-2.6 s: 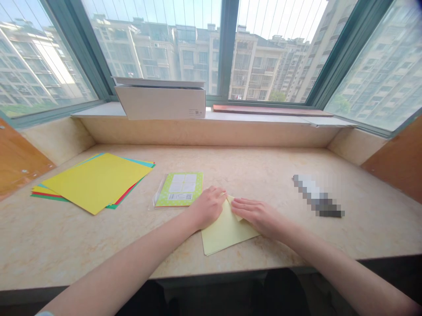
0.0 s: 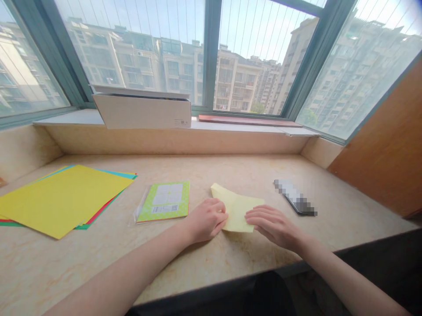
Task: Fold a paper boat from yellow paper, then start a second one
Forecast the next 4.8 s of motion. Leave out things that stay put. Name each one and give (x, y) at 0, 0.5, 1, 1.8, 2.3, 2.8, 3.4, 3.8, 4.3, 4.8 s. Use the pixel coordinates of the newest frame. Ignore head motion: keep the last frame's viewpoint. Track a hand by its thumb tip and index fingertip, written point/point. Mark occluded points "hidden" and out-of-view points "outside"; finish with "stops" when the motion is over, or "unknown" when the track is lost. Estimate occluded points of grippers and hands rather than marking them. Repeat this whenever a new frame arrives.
pale yellow folded paper: (236, 211) (233, 206) (227, 202) (228, 204) (229, 203) (228, 204) (228, 203) (227, 202) (225, 201) (230, 198)
left hand: (227, 222)/(223, 226) (229, 228)/(227, 226) (226, 227)/(230, 219) (225, 228)/(221, 232) (217, 234)/(227, 233) (215, 236)/(231, 224) (218, 238)/(232, 229) (223, 238)/(234, 225) (230, 226)/(233, 221) (229, 215)/(234, 209)
right hand: (255, 226)/(246, 224) (243, 219)/(246, 225) (236, 209)/(243, 216) (238, 207)/(246, 216) (241, 207)/(247, 215) (238, 206)/(244, 214) (236, 205)/(241, 211) (238, 205)/(237, 203) (236, 201)/(235, 201) (241, 197)/(235, 193)

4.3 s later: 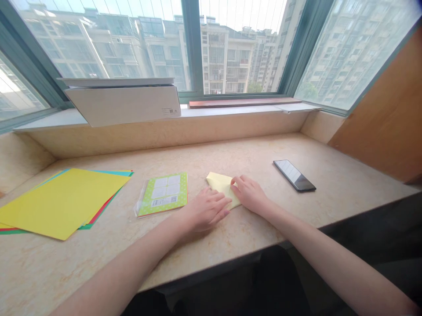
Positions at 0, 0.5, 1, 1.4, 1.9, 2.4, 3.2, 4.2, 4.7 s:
left hand: (229, 211)/(233, 205) (228, 200)/(233, 194) (231, 202)/(232, 191) (231, 202)/(232, 190) (232, 202)/(233, 200) (231, 202)/(231, 203) (232, 202)/(230, 202) (232, 202)/(229, 185) (232, 206)/(225, 186)
right hand: (235, 186)/(233, 186) (239, 182)/(234, 178) (239, 181)/(236, 183) (238, 182)/(238, 186) (238, 184)/(240, 188) (239, 183)/(239, 181) (241, 181)/(239, 184) (237, 199)/(226, 199) (237, 207)/(228, 197)

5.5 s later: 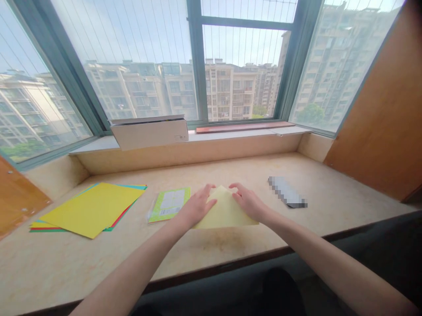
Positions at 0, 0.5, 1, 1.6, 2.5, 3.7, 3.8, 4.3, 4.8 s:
pale yellow folded paper: (224, 211) (222, 224) (221, 220) (219, 218) (220, 217) (227, 215) (228, 215) (224, 214) (224, 215)
left hand: (214, 200)/(216, 190) (217, 232)/(214, 235) (209, 233)/(207, 239) (192, 232)/(199, 232) (197, 224)/(208, 218) (224, 234)/(229, 215) (224, 235)/(229, 216) (214, 238)/(223, 218) (223, 233)/(221, 223)
right hand: (236, 194)/(229, 191) (231, 216)/(228, 223) (240, 237)/(233, 230) (245, 220)/(244, 226) (242, 216)/(237, 215) (244, 220)/(242, 225) (246, 223)/(242, 223) (250, 231)/(238, 223) (245, 221)/(249, 229)

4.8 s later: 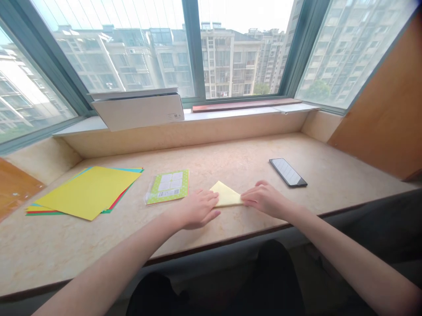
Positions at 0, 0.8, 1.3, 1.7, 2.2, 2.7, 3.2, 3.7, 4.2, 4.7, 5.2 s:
pale yellow folded paper: (223, 196) (218, 168) (216, 179) (214, 167) (215, 171) (214, 182) (217, 186) stops
left hand: (221, 213)/(220, 204) (216, 166)/(213, 169) (213, 176)/(214, 186) (207, 177)/(205, 183) (214, 181)/(207, 159) (213, 176)/(215, 169) (215, 184)/(217, 179) (212, 176)/(219, 175) (217, 185)/(222, 177) (217, 189)/(220, 179) (218, 184)/(219, 183)
right hand: (243, 201)/(248, 209) (227, 146)/(225, 152) (221, 153)/(220, 159) (221, 159)/(221, 150) (222, 156)/(219, 158) (221, 156)/(214, 163) (216, 163)/(213, 171) (218, 161)/(216, 171) (220, 160)/(218, 168) (221, 160)/(217, 165) (215, 164)/(215, 166)

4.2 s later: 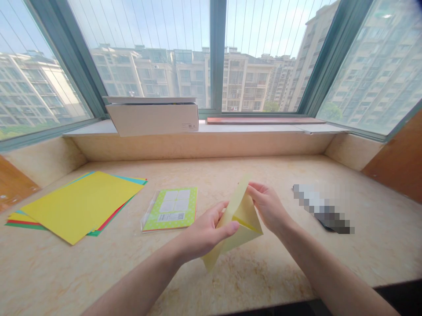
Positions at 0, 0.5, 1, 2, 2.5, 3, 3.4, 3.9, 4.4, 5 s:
pale yellow folded paper: (239, 221) (237, 220) (237, 223) (218, 179) (200, 190) (196, 200) (196, 189) (221, 169) (243, 175) (252, 184)
left hand: (241, 224)/(244, 208) (239, 227)/(240, 210) (239, 219)/(238, 214) (216, 200)/(224, 195) (219, 196)/(214, 223) (221, 198)/(231, 218) (218, 197)/(218, 224) (225, 199)/(228, 201) (218, 202)/(224, 196) (221, 207)/(227, 209)
right hand: (243, 186)/(238, 194) (245, 186)/(238, 190) (238, 191)/(234, 192) (241, 186)/(232, 189) (225, 199)/(222, 203) (232, 201)/(231, 195) (227, 201)/(224, 198) (221, 204)/(214, 209) (258, 180)/(264, 164) (269, 181)/(270, 174)

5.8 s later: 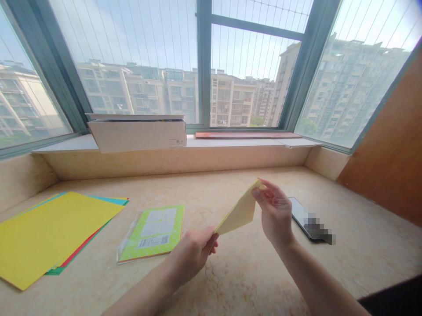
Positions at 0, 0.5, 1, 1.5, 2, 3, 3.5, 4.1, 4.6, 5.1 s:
pale yellow folded paper: (241, 211) (237, 208) (240, 222) (233, 218) (237, 222) (221, 206) (219, 210) (219, 202) (223, 203) (218, 202)
left hand: (215, 236)/(215, 249) (209, 235)/(210, 245) (224, 240)/(230, 243) (222, 235)/(226, 235) (222, 239)/(226, 243) (199, 216)/(199, 218) (190, 205)/(183, 229) (193, 205)/(196, 220) (197, 216)/(204, 208) (195, 209)/(201, 207)
right hand: (254, 191)/(260, 181) (255, 188)/(252, 188) (251, 188)/(253, 189) (239, 195)/(241, 182) (247, 189)/(245, 182) (248, 193)/(246, 194) (244, 196)/(239, 196) (247, 197)/(243, 195) (244, 204)/(237, 197) (241, 209)/(234, 190)

